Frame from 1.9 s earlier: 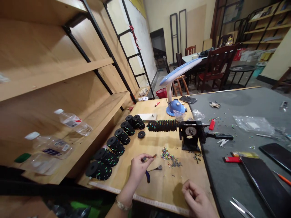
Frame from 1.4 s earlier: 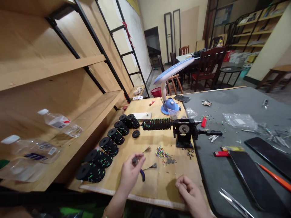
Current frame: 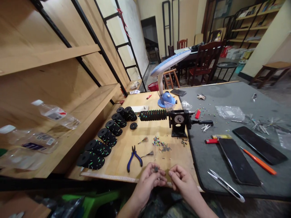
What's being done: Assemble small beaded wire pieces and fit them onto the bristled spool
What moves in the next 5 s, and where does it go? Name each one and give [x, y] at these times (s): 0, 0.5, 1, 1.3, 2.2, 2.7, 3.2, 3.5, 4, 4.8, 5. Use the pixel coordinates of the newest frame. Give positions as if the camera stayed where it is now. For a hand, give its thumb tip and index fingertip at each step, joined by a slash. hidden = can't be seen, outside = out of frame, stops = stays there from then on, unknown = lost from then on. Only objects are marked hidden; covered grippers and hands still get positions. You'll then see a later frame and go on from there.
gray wire bundle with white stem: [157, 171] [161, 176] [161, 176] [158, 174] [157, 174] [159, 175] [160, 177] [160, 177] [157, 169] [155, 172] [156, 173]
left hand: [163, 170]/[159, 168] [167, 175]/[163, 179] [168, 175]/[165, 180] [165, 172]/[162, 177] [164, 172]/[161, 177] [163, 175]/[162, 180] [164, 179]/[163, 182] [165, 180]/[165, 181] [162, 168]/[161, 173] [162, 170]/[160, 174] [164, 171]/[162, 177]
right hand: [167, 170]/[170, 177] [165, 171]/[167, 178] [166, 171]/[167, 178] [164, 174]/[166, 182] [161, 176]/[165, 185] [163, 173]/[165, 179] [168, 168]/[170, 176] [168, 170]/[171, 177] [165, 178]/[169, 183] [167, 173]/[170, 179] [167, 173]/[169, 178]

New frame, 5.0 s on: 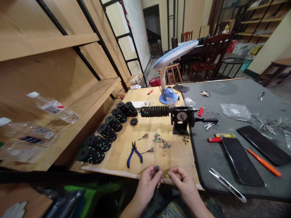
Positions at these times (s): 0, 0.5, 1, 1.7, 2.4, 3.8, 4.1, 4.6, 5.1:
gray wire bundle with white stem: [156, 170] [157, 172] [158, 173] [159, 174] [160, 174] [158, 172] [157, 167] [149, 166] [156, 167]
left hand: [164, 169]/[162, 174] [165, 170]/[161, 177] [166, 173]/[163, 179] [166, 174]/[163, 179] [167, 174]/[163, 179] [165, 172]/[165, 175] [162, 166]/[163, 170] [155, 162]/[159, 161] [167, 165]/[166, 169]
right hand: [168, 171]/[169, 176] [168, 170]/[168, 174] [168, 171]/[167, 175] [168, 172]/[167, 176] [167, 174]/[165, 178] [170, 174]/[166, 173] [169, 173]/[168, 180] [174, 170]/[176, 177] [174, 171]/[171, 170]

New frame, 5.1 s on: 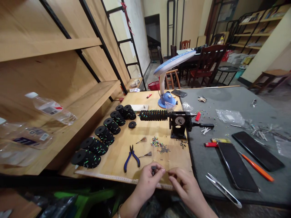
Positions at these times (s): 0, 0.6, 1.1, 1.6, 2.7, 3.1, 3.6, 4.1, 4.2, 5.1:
gray wire bundle with white stem: [154, 171] [155, 173] [168, 154] hidden [158, 174] stops
left hand: [165, 169]/[164, 174] [164, 171]/[164, 177] [172, 151]/[175, 153] [185, 149]/[186, 149] [164, 166]/[164, 167] stops
right hand: [172, 176]/[168, 175] [164, 174]/[168, 181] [183, 166]/[181, 171] [187, 168]/[183, 172] [169, 174]/[169, 182] [166, 172]/[167, 180] stops

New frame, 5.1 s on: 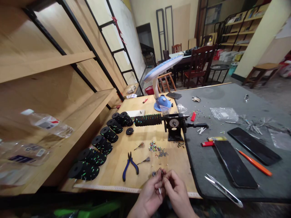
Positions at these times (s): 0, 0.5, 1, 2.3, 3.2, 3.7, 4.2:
gray wire bundle with white stem: [156, 179] [156, 178] [155, 177] [135, 172] [110, 180] [126, 187] [130, 203]
small beaded metal connector: [162, 172] [162, 172] [162, 172] [157, 175] [149, 171] [145, 170] [145, 170]
left hand: [162, 169]/[163, 170] [163, 168]/[163, 170] [162, 171]/[163, 171] [144, 166]/[143, 168] [120, 173]/[118, 177] [140, 178]/[139, 187] [137, 193]/[140, 201]
right hand: [163, 176]/[165, 185] [163, 176]/[165, 185] [163, 174]/[164, 179] [160, 173]/[158, 178] [164, 163]/[161, 166] [169, 167]/[164, 162] [142, 205]/[137, 188]

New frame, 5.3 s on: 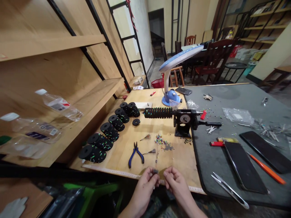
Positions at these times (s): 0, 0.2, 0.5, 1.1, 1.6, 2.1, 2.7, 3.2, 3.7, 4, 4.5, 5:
gray wire bundle with white stem: [155, 173] [156, 177] [156, 175] [159, 177] [159, 177] [156, 175] [156, 175] [158, 177] [161, 179] [161, 179] [157, 178] [155, 171]
left hand: [160, 173]/[158, 176] [162, 176]/[161, 178] [161, 175]/[160, 179] [162, 177]/[162, 180] [164, 178]/[164, 179] [161, 175]/[161, 178] [160, 175]/[160, 177] [159, 177]/[161, 179] [163, 179]/[164, 182] [165, 180]/[164, 183] [166, 177]/[164, 181] [161, 170]/[162, 173]
right hand: [164, 170]/[165, 176] [163, 172]/[164, 178] [170, 169]/[170, 173] [163, 173]/[164, 179] [163, 173]/[163, 179] [163, 175]/[164, 182] [161, 176]/[164, 185] [162, 175]/[164, 182] [166, 172]/[166, 178] [168, 170]/[168, 176] [167, 171]/[168, 178] [163, 181]/[167, 186]

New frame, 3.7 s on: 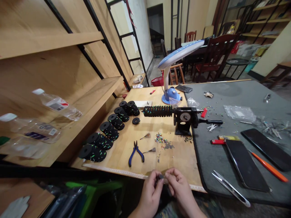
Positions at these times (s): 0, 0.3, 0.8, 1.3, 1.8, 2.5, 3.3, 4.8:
gray wire bundle with white stem: [161, 177] [161, 177] [157, 176] [155, 170] [148, 168] [152, 172] [158, 173] [159, 172]
left hand: [163, 178]/[164, 181] [165, 179]/[164, 182] [166, 175]/[165, 179] [161, 168]/[162, 172] [155, 164]/[158, 164] [163, 170]/[161, 175] stops
right hand: [166, 170]/[166, 176] [168, 169]/[168, 175] [167, 170]/[168, 176] [163, 180]/[168, 185] [170, 173]/[172, 178] [167, 176]/[166, 168] [167, 170]/[168, 178] [168, 173]/[170, 180]

